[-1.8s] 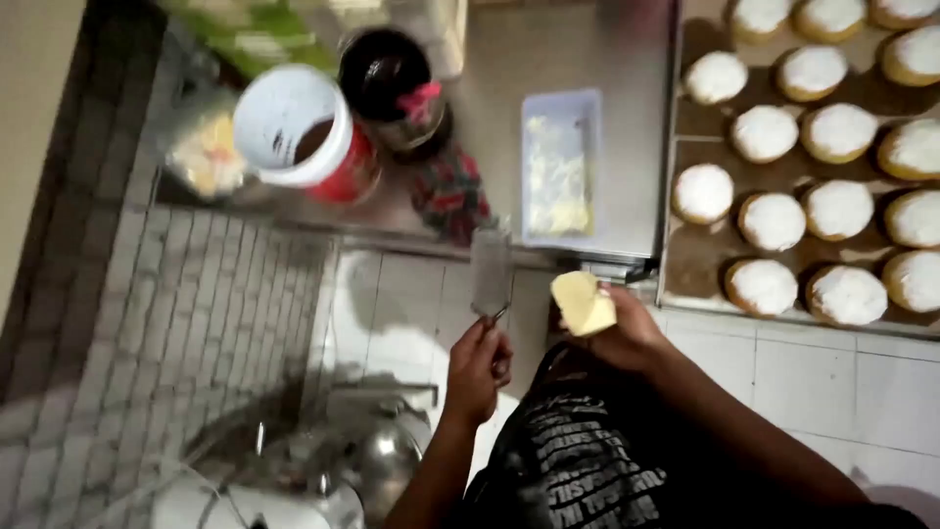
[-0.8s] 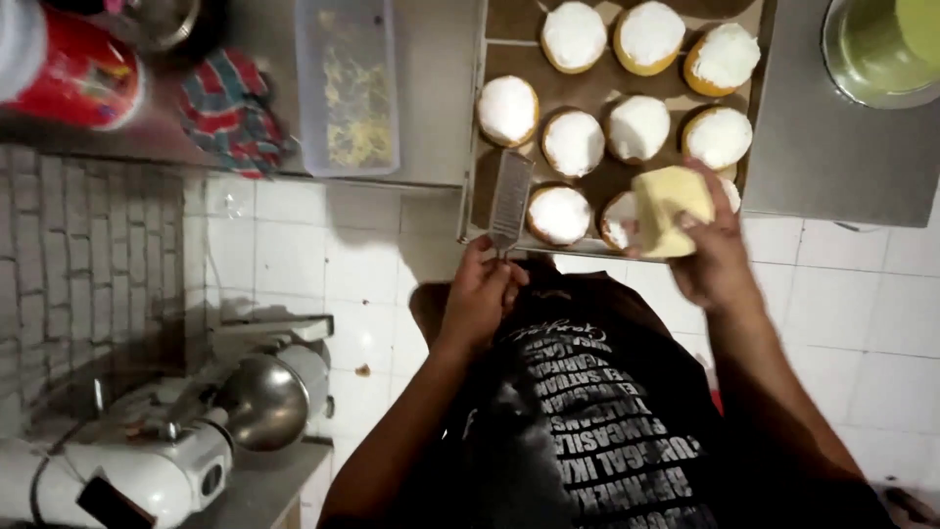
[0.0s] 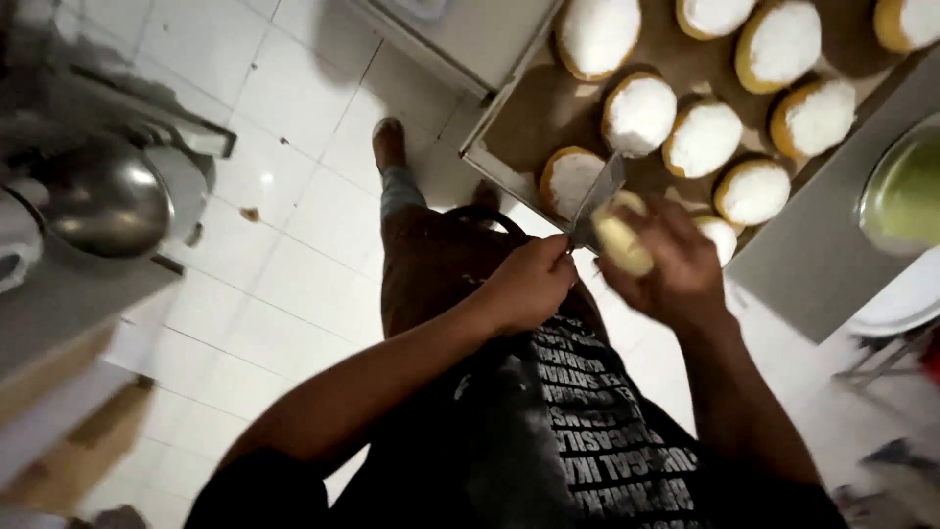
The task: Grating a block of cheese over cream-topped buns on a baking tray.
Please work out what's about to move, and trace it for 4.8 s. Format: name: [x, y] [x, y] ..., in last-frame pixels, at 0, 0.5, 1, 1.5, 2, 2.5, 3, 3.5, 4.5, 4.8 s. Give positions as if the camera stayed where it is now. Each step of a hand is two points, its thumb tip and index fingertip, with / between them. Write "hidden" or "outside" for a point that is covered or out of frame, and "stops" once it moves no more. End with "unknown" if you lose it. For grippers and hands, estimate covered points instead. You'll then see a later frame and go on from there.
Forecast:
flat metal hand grater: [598, 198] [609, 193] [602, 193] [593, 198] [598, 204] [594, 204] [592, 200] [600, 203] [657, 259] [669, 250]
block of yellow cheese: [623, 237] [624, 235] [635, 230] [627, 220] [652, 217] [658, 184] [633, 239] [653, 226] [703, 249] [703, 256]
left hand: [571, 250]/[573, 274] [577, 243]/[580, 263] [573, 242]/[584, 260] [567, 249]/[580, 264] [582, 270]/[590, 266] [579, 274]/[587, 255] [572, 274]/[584, 261] [582, 274]/[592, 267] [631, 306]/[637, 279] [637, 306]/[644, 277]
right hand: [595, 252]/[616, 212] [608, 253]/[622, 214] [618, 250]/[640, 216] [611, 238]/[632, 193] [640, 219]/[663, 190] [635, 188]/[666, 163] [616, 242]/[642, 208] [646, 228]/[671, 203] [704, 264]/[731, 246] [694, 260]/[720, 244]

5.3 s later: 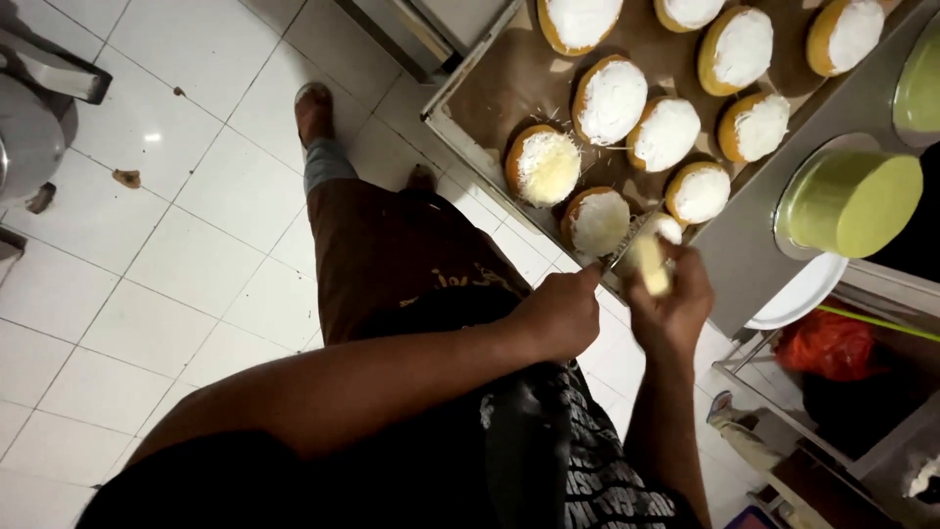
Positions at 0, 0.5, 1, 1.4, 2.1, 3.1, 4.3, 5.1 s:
flat metal hand grater: [627, 242] [629, 238] [633, 245] [642, 247] [637, 240] [654, 245] [674, 285] [690, 260]
block of yellow cheese: [649, 263] [635, 281] [661, 249] [671, 247] [677, 252] [689, 276] [699, 319] [704, 282]
left hand: [597, 296]/[598, 269] [593, 297]/[597, 266] [589, 305]/[596, 271] [595, 302]/[603, 271] [590, 305]/[600, 269] [598, 306]/[611, 272] [631, 323]/[617, 324] [657, 311]/[650, 309]
right hand: [632, 267]/[661, 240] [610, 282]/[641, 252] [634, 251]/[665, 227] [644, 249]/[679, 227] [646, 258]/[680, 237] [683, 276]/[704, 263] [698, 331]/[723, 305] [692, 281]/[706, 263]

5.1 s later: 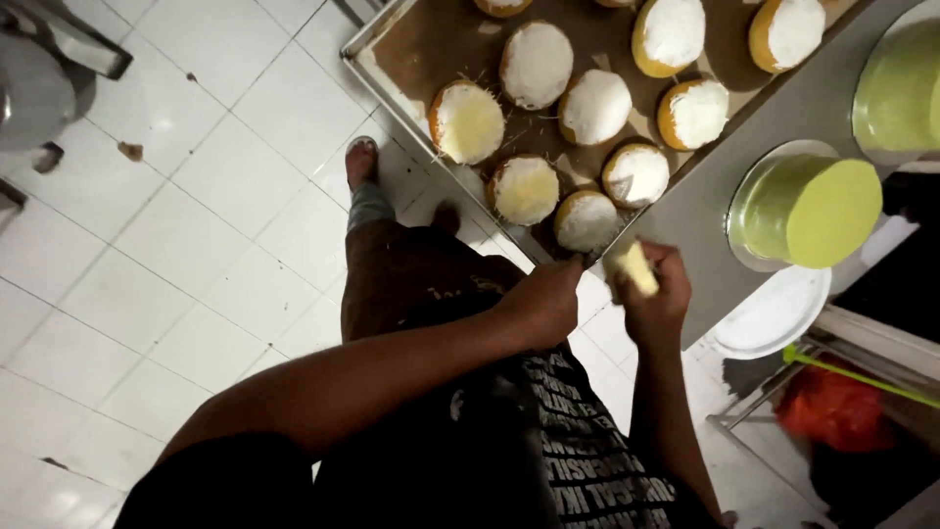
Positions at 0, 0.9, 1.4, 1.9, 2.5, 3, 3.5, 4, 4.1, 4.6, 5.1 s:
flat metal hand grater: [614, 238] [618, 237] [618, 240] [620, 236] [621, 239] [619, 241] [618, 240] [680, 308] [677, 295] [658, 195] [659, 193]
block of yellow cheese: [634, 269] [629, 277] [662, 240] [654, 255] [638, 261] [655, 243] [634, 269] [803, 317] [799, 320] [690, 221] [696, 207]
left hand: [577, 289]/[573, 289] [588, 293]/[585, 288] [583, 294]/[586, 283] [584, 290]/[586, 276] [591, 294]/[590, 270] [584, 300]/[586, 270] [580, 295]/[585, 265] [602, 350]/[632, 306] [600, 338]/[633, 293] [627, 249]/[628, 223] [628, 252]/[627, 236]
right hand: [621, 266]/[638, 250] [604, 278]/[623, 252] [644, 240]/[662, 223] [635, 255]/[651, 240] [619, 263]/[631, 249] [639, 250]/[649, 234] [632, 266]/[638, 251] [819, 327]/[829, 310] [812, 327]/[822, 310] [687, 227]/[695, 201] [692, 208]/[698, 197]

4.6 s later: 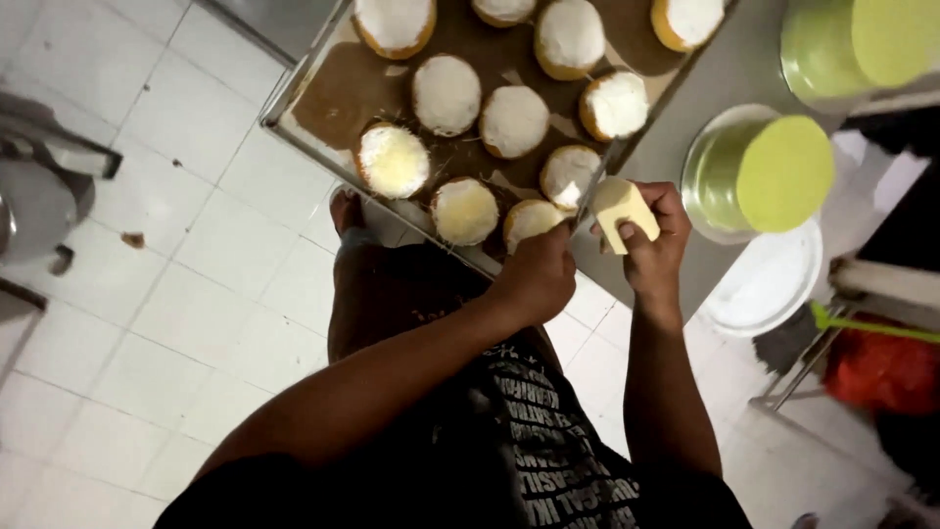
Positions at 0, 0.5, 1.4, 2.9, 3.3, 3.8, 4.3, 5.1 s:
flat metal hand grater: [589, 194] [591, 192] [599, 185] [625, 176] [517, 144] [333, 89] [429, 134] [511, 133]
block of yellow cheese: [624, 213] [635, 197] [637, 172] [648, 186] [669, 293] [514, 362] [597, 300] [583, 185]
left hand: [568, 251]/[571, 225] [572, 254]/[573, 238] [574, 259]/[574, 227] [609, 251]/[608, 228] [313, 99]/[315, 127] [281, 144]/[275, 171] [369, 193]/[365, 209] [481, 201]/[494, 222]
right hand: [619, 220]/[628, 192] [629, 199]/[636, 187] [631, 176]/[643, 160] [645, 181]/[653, 185] [715, 307]/[681, 269] [540, 378]/[527, 350] [605, 307]/[616, 297] [609, 199]/[587, 147]

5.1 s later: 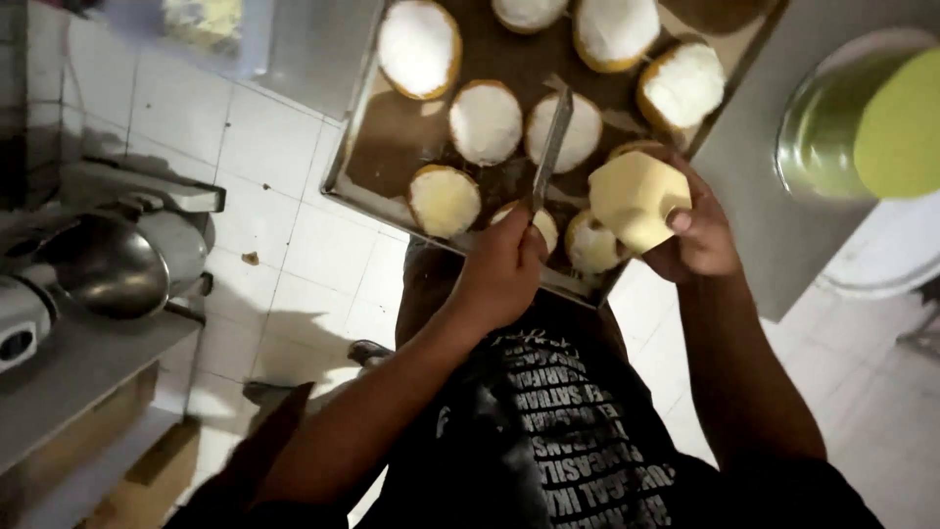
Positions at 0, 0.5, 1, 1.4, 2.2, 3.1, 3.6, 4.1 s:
flat metal hand grater: [552, 144] [577, 134] [566, 131] [569, 121] [581, 122] [592, 132] stops
block of yellow cheese: [639, 200] [636, 159] [629, 110] [619, 142] [615, 150] [622, 116] [603, 168] [629, 115]
left hand: [529, 225]/[547, 241] [558, 215]/[560, 241] [555, 197]/[548, 228] [558, 190]/[557, 220] [560, 204]/[561, 221] [577, 223]/[582, 191] [572, 232]/[580, 213] [570, 220]/[581, 204]
right hand: [670, 218]/[642, 150] [633, 193]/[660, 125] [618, 127]/[636, 76] [615, 162]/[621, 104] [615, 172]/[621, 115] [618, 121]/[636, 87] [602, 161]/[615, 137] [622, 117]/[638, 84]

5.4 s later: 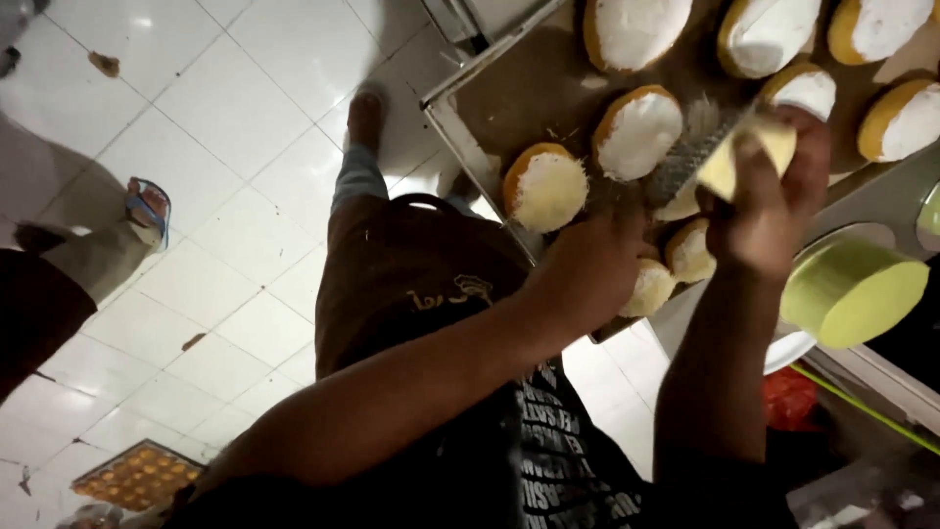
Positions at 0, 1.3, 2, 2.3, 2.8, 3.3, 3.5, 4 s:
flat metal hand grater: [693, 151] [683, 167] [683, 166] [687, 161] [731, 119] outside [652, 42] [684, 38]
block of yellow cheese: [746, 156] [753, 154] [752, 156] [742, 181] [796, 200] [755, 326] [697, 256] [783, 26]
left hand: [640, 240]/[646, 205] [616, 254]/[633, 220] [627, 253]/[649, 217] [633, 252]/[651, 210] [649, 228]/[663, 210] [576, 74]/[568, 99] [552, 112]/[545, 129] [581, 117]/[603, 97]
right hand: [744, 143]/[767, 124] [766, 143]/[780, 122] [743, 143]/[772, 120] [740, 172]/[767, 153] [828, 192]/[853, 168] [798, 348]/[795, 320] [723, 262]/[745, 241] [797, 1]/outside

